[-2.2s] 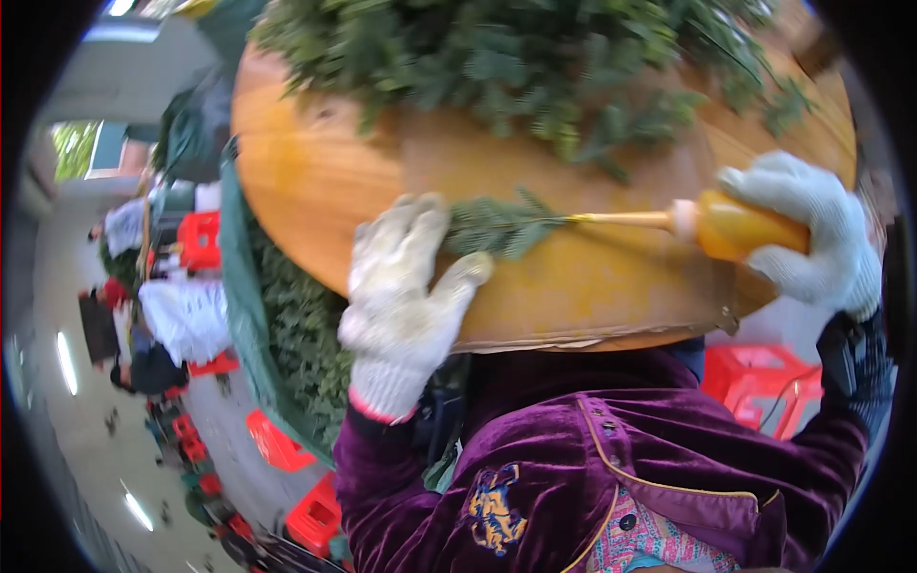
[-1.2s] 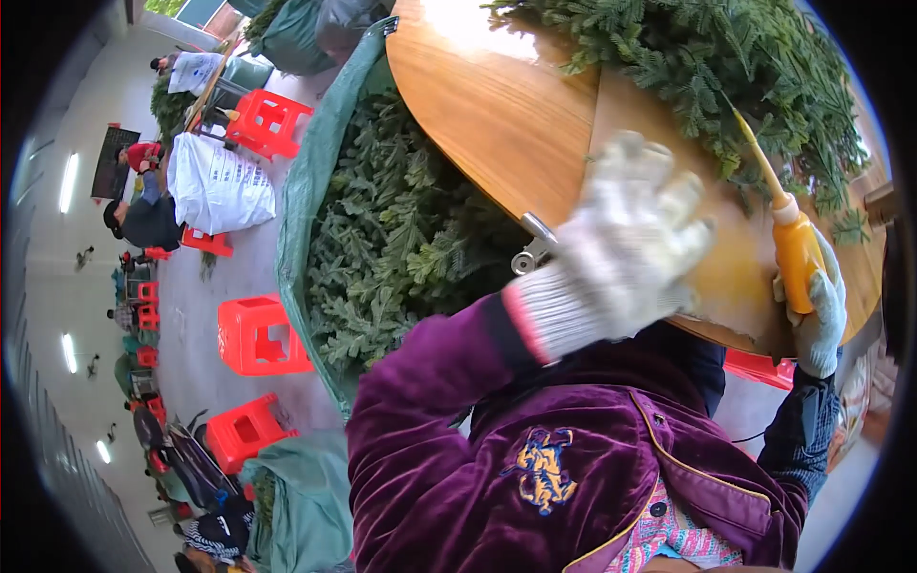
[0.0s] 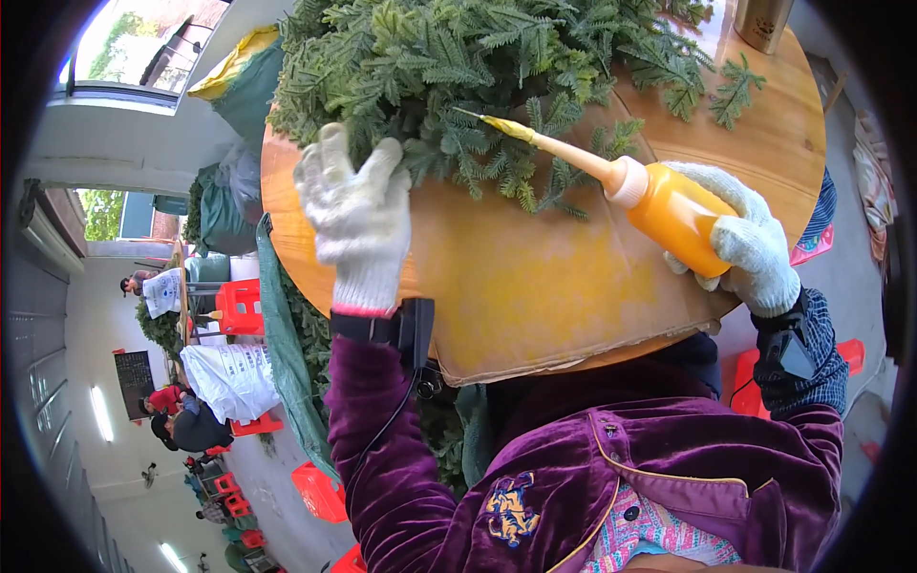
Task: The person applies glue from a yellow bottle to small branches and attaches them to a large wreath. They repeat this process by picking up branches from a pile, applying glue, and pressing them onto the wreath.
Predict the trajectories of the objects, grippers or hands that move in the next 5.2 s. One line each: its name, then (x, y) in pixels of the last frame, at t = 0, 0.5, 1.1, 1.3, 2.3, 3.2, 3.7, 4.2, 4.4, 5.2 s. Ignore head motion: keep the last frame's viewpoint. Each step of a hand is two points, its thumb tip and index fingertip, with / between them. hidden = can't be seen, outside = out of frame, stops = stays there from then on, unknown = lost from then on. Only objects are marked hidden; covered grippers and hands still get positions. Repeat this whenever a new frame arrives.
yellow squeeze bottle with long nozzle: (673, 212) (680, 206) (677, 221) (674, 224) (644, 251) (627, 252) (619, 258) (614, 252) (628, 249) (663, 239)
small green fir sprig: hidden hidden (448, 291) (486, 292) (497, 274) (487, 274) (495, 270) stops
left hand: (392, 177)/(387, 140) (391, 214)/(392, 165) (402, 316)/(407, 283) (424, 314)/(441, 281) (456, 310)/(486, 228) (464, 315)/(422, 252) (476, 304)/(432, 250) (480, 301)/(440, 247) unknown
right hand: (719, 224)/(664, 168) (727, 211)/(665, 168) (727, 228)/(662, 178) (722, 230)/(660, 176) (683, 297)/(635, 203) (653, 281)/(629, 204) (649, 291)/(613, 208) (665, 269)/(589, 212) (680, 265)/(603, 208) (703, 260)/(645, 198)

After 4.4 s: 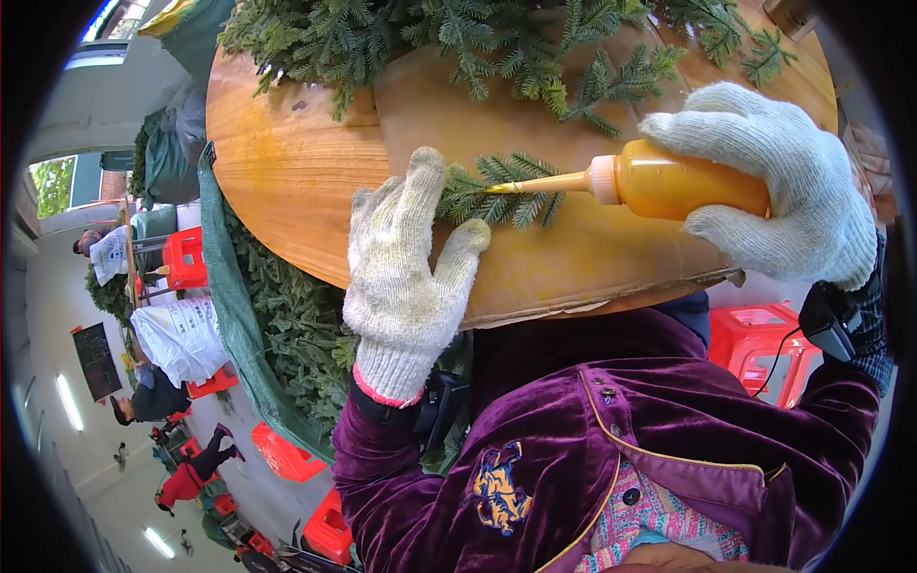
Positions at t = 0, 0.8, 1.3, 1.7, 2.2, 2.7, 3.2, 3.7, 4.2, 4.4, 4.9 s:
yellow squeeze bottle with long nozzle: (676, 180) (708, 177) (723, 187) (738, 195) (765, 168) (717, 148) (730, 143) (731, 132) (720, 153) stops
small green fir sprig: (496, 193) (495, 194) (494, 196) (498, 194) (442, 194) hidden hidden hidden hidden hidden hidden
small green fir sprig: hidden hidden hidden hidden hidden hidden hidden (374, 131) (402, 193) (426, 177) (433, 159)
right hand: (723, 209)/(662, 127) (742, 208)/(698, 129) (754, 217)/(717, 139) (765, 227)/(735, 150) (788, 185)/(747, 107) (771, 144)/(692, 105) (792, 151)/(700, 97) (793, 175)/(703, 97) (771, 193)/(693, 106) (769, 191)/(695, 105) (771, 203)/(694, 108)

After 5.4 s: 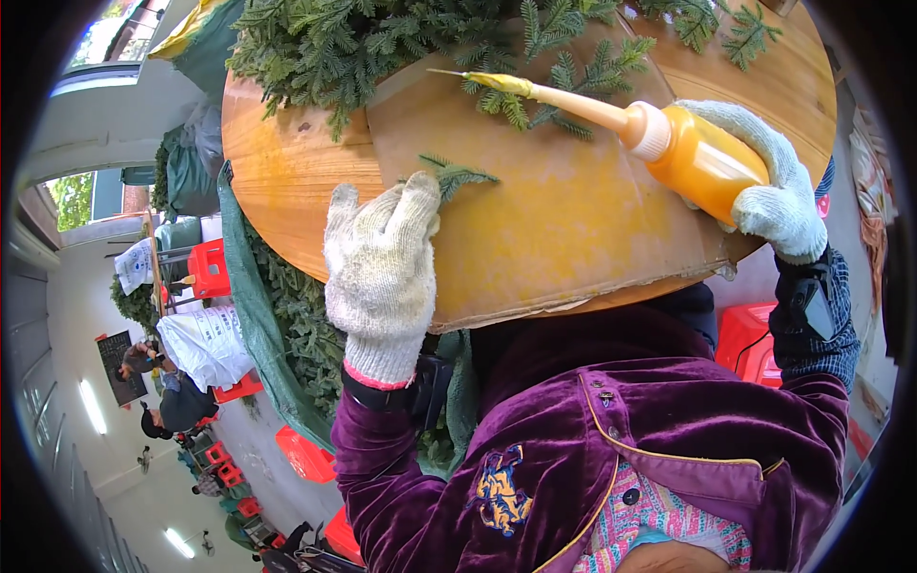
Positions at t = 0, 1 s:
yellow squeeze bottle with long nozzle: (699, 162) (696, 210)
small green fir sprig: (450, 176) (468, 182)
left hand: (410, 223)/(425, 183) (451, 229)/(461, 201)
right hand: (740, 207)/(680, 100) (723, 283)/(702, 155)

